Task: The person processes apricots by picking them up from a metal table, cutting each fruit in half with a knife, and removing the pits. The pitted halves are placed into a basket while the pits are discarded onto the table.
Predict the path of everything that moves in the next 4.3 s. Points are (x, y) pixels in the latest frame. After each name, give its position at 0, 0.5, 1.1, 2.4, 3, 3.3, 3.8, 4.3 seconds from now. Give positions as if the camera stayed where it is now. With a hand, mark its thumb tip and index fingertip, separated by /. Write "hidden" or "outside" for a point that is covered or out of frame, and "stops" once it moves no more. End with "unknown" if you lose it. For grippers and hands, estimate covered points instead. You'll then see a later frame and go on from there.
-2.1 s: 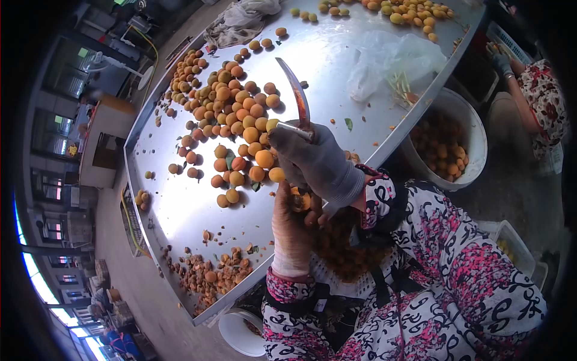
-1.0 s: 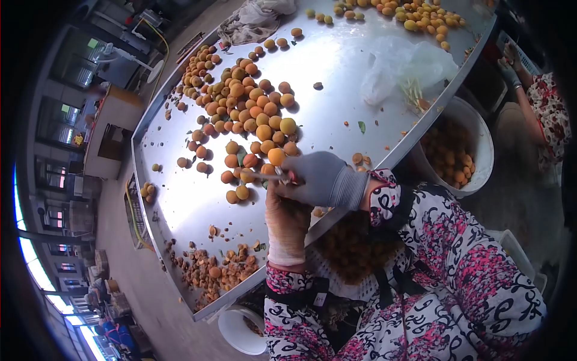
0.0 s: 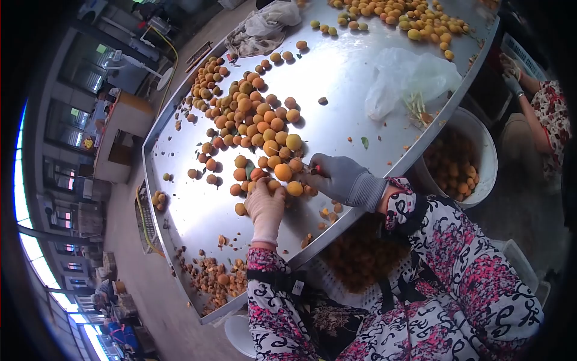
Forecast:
curved knife with red handle: (311, 168) (296, 194) (298, 217) (295, 213) (292, 216) (290, 210) (291, 214) (301, 182)
orange apricot: (273, 185) (276, 212) (261, 214) (273, 209) (275, 211) (273, 209) (264, 212) (280, 214)
left hand: (280, 190)/(267, 181) (263, 218)/(272, 195) (251, 216)/(259, 199) (266, 210)/(271, 200) (258, 207)/(277, 206) (253, 208)/(274, 204) (246, 211)/(268, 204) (293, 203)/(297, 188)
right hand: (302, 179)/(315, 171) (293, 208)/(297, 201) (297, 231)/(307, 226) (292, 225)/(301, 221) (288, 225)/(288, 213) (287, 223)/(287, 208) (287, 227)/(287, 216) (284, 189)/(297, 181)

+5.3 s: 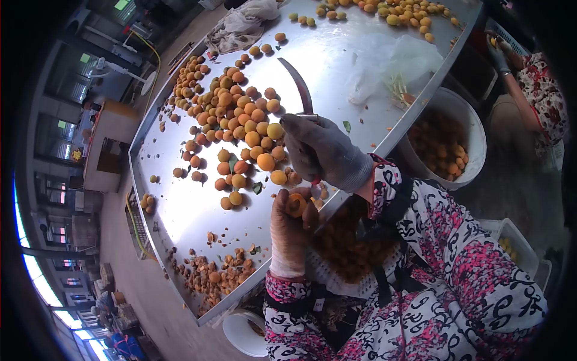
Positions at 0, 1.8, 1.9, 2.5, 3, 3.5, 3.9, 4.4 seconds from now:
curved knife with red handle: (308, 112) (253, 261) (250, 249) (287, 201) (297, 150) (300, 138) (298, 141) (295, 154)
orange apricot: (296, 205) (295, 195) (293, 196) (278, 203) (282, 220) hidden hidden hidden
left hand: (278, 191)/(304, 191) (295, 207)/(294, 192) (279, 212)/(283, 193) (261, 194)/(279, 188) (270, 210)/(292, 208) (333, 243)/(328, 244) (336, 256)/(332, 247) (348, 255)/(346, 249)
right hand: (285, 121)/(303, 149) (248, 240)/(259, 228) (245, 242)/(257, 227) (295, 209)/(296, 196) (285, 162)/(297, 154) (292, 155)/(299, 144) (290, 158)/(298, 146) (291, 172)/(302, 160)

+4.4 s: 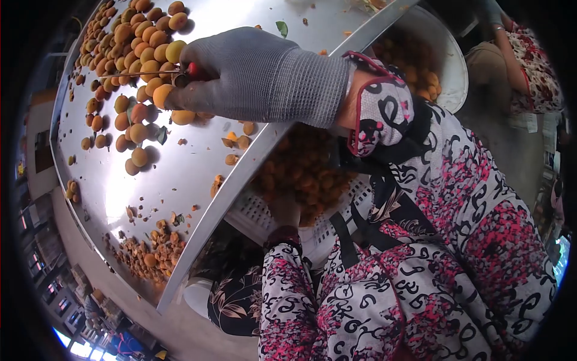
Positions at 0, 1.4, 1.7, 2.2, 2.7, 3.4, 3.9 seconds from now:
curved knife with red handle: (182, 71) (181, 85) (183, 84) (181, 61) outside (196, 2) (176, 36)
left hand: (295, 197)/(291, 188) (301, 191)/(292, 192) (302, 192)/(295, 193) (309, 194)/(305, 182) (209, 143)/(204, 118) (317, 195)/(310, 188) (312, 197)/(304, 191)
right hand: (172, 104)/(199, 80) (184, 115)/(207, 91) (183, 116)/(208, 90) (182, 88)/(201, 77) (178, 10)/(198, 10) (175, 27)/(194, 34) (160, 67)/(188, 56)

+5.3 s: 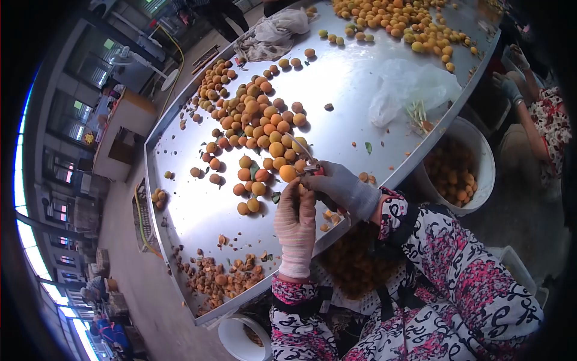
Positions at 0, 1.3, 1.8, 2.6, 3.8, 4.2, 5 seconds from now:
curved knife with red handle: (313, 162) (316, 226) (319, 220) (309, 208) (305, 200) (301, 202) (298, 211)
orange apricot: (302, 189) (331, 244) (333, 239) hidden hidden hidden hidden
large yellow-orange apricot: (288, 172) (288, 172) (283, 177) (269, 206) (273, 194) (274, 193) (262, 201)
left hand: (305, 194)/(297, 181) (282, 199)/(276, 195) (289, 177)/(274, 177) (272, 211)/(264, 190) (274, 197)/(268, 181) (267, 192)/(269, 182) (249, 196)/(260, 186)
right hand: (302, 181)/(304, 180) (327, 239)/(322, 230) (329, 233)/(329, 225) (310, 220)/(316, 211) (299, 212)/(306, 205) (298, 212)/(308, 206) (295, 221)/(302, 217)

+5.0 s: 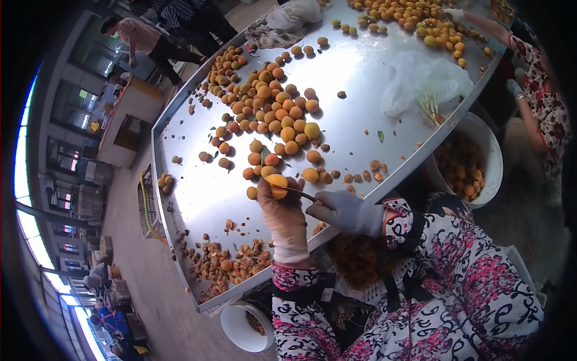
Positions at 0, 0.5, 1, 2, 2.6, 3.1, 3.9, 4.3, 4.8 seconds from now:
curved knife with red handle: (312, 199) (331, 162) (333, 162) (369, 117) (356, 140) (324, 165) (371, 119) (356, 138) (364, 125)
large yellow-orange apricot: (276, 187) (318, 184) (312, 181) (341, 195) (347, 200) (313, 183) (345, 197) (347, 204) (345, 206)
left hand: (262, 181)/(273, 171) (329, 185)/(315, 172) (317, 182)/(315, 173) (321, 183)/(339, 177) (328, 186)/(347, 180) (293, 183)/(305, 165) (327, 184)/(345, 179) (336, 194)/(340, 184) (342, 198)/(341, 185)
right hand: (309, 208)/(315, 205) (316, 172)/(317, 182) (315, 180)/(316, 182) (345, 118)/(345, 135) (325, 150)/(322, 155) (316, 179)/(315, 170) (347, 116)/(354, 141) (329, 142)/(319, 144) (340, 127)/(340, 147)

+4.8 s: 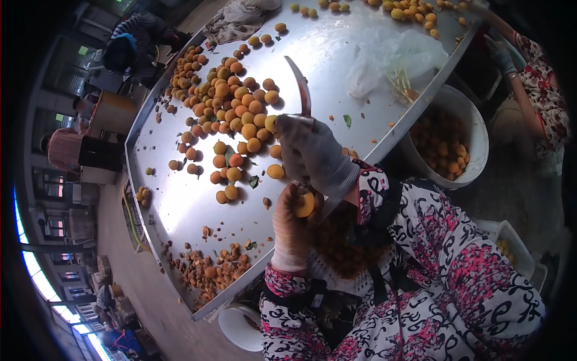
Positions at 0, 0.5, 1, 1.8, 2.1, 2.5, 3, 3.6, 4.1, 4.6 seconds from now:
curved knife with red handle: (307, 115) (282, 165) (312, 111) (296, 133) (298, 125) (294, 134) (307, 115) (312, 113) (299, 117) (250, 183)
large yellow-orange apricot: (304, 204) (304, 206) (303, 208) (303, 209) (300, 204) (300, 205) (295, 210) (292, 209) (290, 209) hidden
left hand: (300, 196)/(300, 181) (315, 195)/(306, 183) (290, 192)/(314, 194) (301, 198)/(306, 190) (286, 187)/(304, 184) (284, 187)/(298, 183) (278, 190)/(304, 193) (276, 187)/(300, 198) (277, 191)/(293, 192) (271, 194)/(285, 181)
right hand: (278, 122)/(282, 143) (262, 149)/(267, 162) (287, 114)/(301, 145) (266, 143)/(271, 164) (265, 130)/(281, 157) (263, 146)/(267, 161) (285, 115)/(297, 146) (290, 110)/(304, 137) (272, 122)/(281, 149) (229, 178)/(236, 179)

